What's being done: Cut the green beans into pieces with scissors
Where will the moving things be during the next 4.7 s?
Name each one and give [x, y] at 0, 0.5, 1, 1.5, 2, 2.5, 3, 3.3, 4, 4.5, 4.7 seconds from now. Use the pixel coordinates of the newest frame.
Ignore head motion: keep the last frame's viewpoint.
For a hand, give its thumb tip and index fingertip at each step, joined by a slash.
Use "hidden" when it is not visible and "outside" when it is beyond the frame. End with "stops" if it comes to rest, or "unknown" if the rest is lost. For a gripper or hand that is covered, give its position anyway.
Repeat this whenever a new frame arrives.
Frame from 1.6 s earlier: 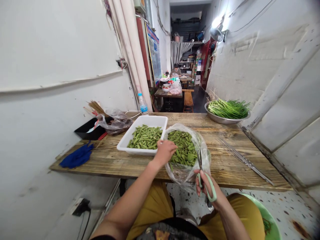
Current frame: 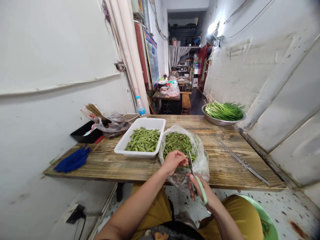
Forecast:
left hand: [188, 156]/[184, 157] [165, 143]/[164, 143] [183, 163]/[185, 163] [179, 155]/[181, 156] [184, 164]/[182, 165] [182, 155]/[183, 153] [182, 156]/[184, 155] [185, 160]/[186, 158] [181, 152]/[182, 153] [184, 158]/[182, 166] [184, 158]/[183, 164]
right hand: [190, 175]/[189, 182] [192, 174]/[190, 174] [193, 175]/[190, 178] [190, 177]/[188, 181] [194, 177]/[192, 179] [191, 178]/[190, 184] [190, 174]/[189, 180] [189, 174]/[190, 182] [188, 177]/[186, 175] [188, 179]/[187, 174] [186, 178]/[185, 177]

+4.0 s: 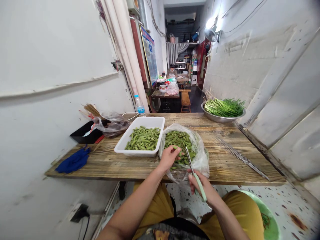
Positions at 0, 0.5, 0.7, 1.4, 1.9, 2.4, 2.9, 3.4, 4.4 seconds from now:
left hand: [181, 149]/[182, 150] [184, 155]/[182, 163] [184, 155]/[183, 162] [169, 147]/[171, 148] [178, 156]/[173, 157] [183, 158]/[183, 158] [183, 153]/[180, 153] [184, 153]/[178, 154] [179, 155]/[181, 155]
right hand: [189, 174]/[187, 172] [188, 176]/[187, 171] [186, 175]/[185, 174] [189, 172]/[188, 175] [190, 173]/[188, 176] [188, 174]/[191, 184] [189, 172]/[188, 176] [187, 173]/[188, 177] [185, 175]/[185, 176]

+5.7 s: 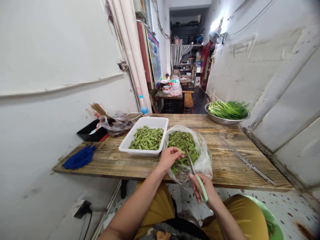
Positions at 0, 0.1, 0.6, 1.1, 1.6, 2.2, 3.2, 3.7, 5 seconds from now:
green bean pod: hidden hidden hidden hidden hidden [184, 151] [187, 159] [187, 157] hidden
left hand: [180, 151]/[179, 150] [168, 144]/[167, 141] [178, 155]/[176, 157] [180, 154]/[181, 154] [179, 155]/[179, 155] [183, 151]/[186, 148] [188, 159]/[188, 158] [189, 153]/[186, 154] [179, 154]/[179, 153]
right hand: [189, 174]/[191, 180] [191, 174]/[190, 177] [192, 176]/[190, 178] [191, 178]/[190, 180] [191, 178]/[190, 178] [187, 179]/[188, 174] [188, 175]/[189, 175] [191, 173]/[188, 176] [190, 175]/[189, 179]

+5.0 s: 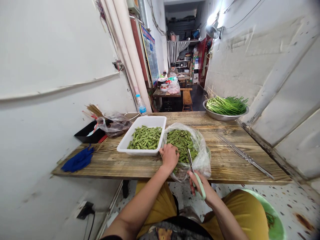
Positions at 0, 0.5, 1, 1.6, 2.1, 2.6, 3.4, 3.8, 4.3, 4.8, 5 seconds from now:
scissors with pale green handles: [194, 174] [194, 173] [182, 169] [194, 172] [197, 171] [195, 172] [194, 171] [194, 170] [193, 170] [195, 172] [195, 172]
green bean pod: hidden [185, 157] [173, 155] [184, 152] hidden hidden hidden hidden hidden hidden hidden
left hand: [177, 153]/[178, 152] [185, 156]/[186, 155] [174, 153]/[172, 151] [184, 149]/[181, 151] [162, 140]/[162, 138] [172, 151]/[172, 154] [184, 155]/[184, 154] [185, 156]/[185, 156] [186, 156]/[187, 153] [184, 149]/[181, 149] [184, 150]/[182, 150]
right hand: [189, 172]/[188, 177] [187, 172]/[188, 175] [176, 172]/[180, 177] [189, 169]/[188, 177] [190, 169]/[190, 173] [191, 171]/[187, 173] [188, 171]/[187, 173] [188, 171]/[187, 173] [187, 170]/[189, 174] [189, 169]/[188, 175] [189, 169]/[189, 176]

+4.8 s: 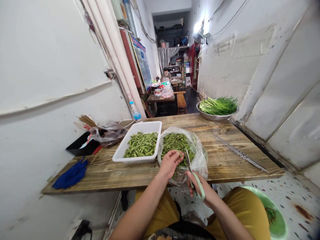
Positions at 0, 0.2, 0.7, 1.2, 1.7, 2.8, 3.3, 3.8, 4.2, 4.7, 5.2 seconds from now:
green bean pod: hidden hidden hidden hidden hidden [181, 157] [165, 147] hidden hidden hidden hidden
left hand: [180, 152]/[178, 153] [181, 153]/[179, 154] [182, 157]/[180, 159] [164, 153]/[165, 154] [176, 154]/[179, 153] [180, 156]/[178, 156] [163, 147]/[163, 146] [169, 154]/[172, 158] [175, 148]/[176, 148] [183, 159]/[181, 162] [179, 161]/[179, 162]

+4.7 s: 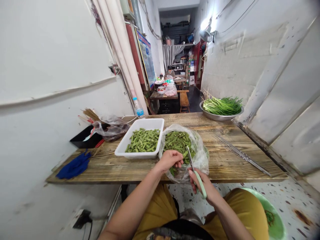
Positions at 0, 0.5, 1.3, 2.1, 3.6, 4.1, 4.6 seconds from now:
left hand: [185, 158]/[183, 160] [180, 160]/[180, 160] [185, 157]/[182, 158] [187, 160]/[185, 161] [177, 163]/[175, 164] [182, 158]/[183, 160] [182, 154]/[181, 152]
right hand: [189, 171]/[187, 172] [192, 174]/[190, 176] [188, 176]/[187, 175] [189, 174]/[190, 178] [190, 172]/[188, 173] [186, 175]/[184, 173] [189, 171]/[187, 171]

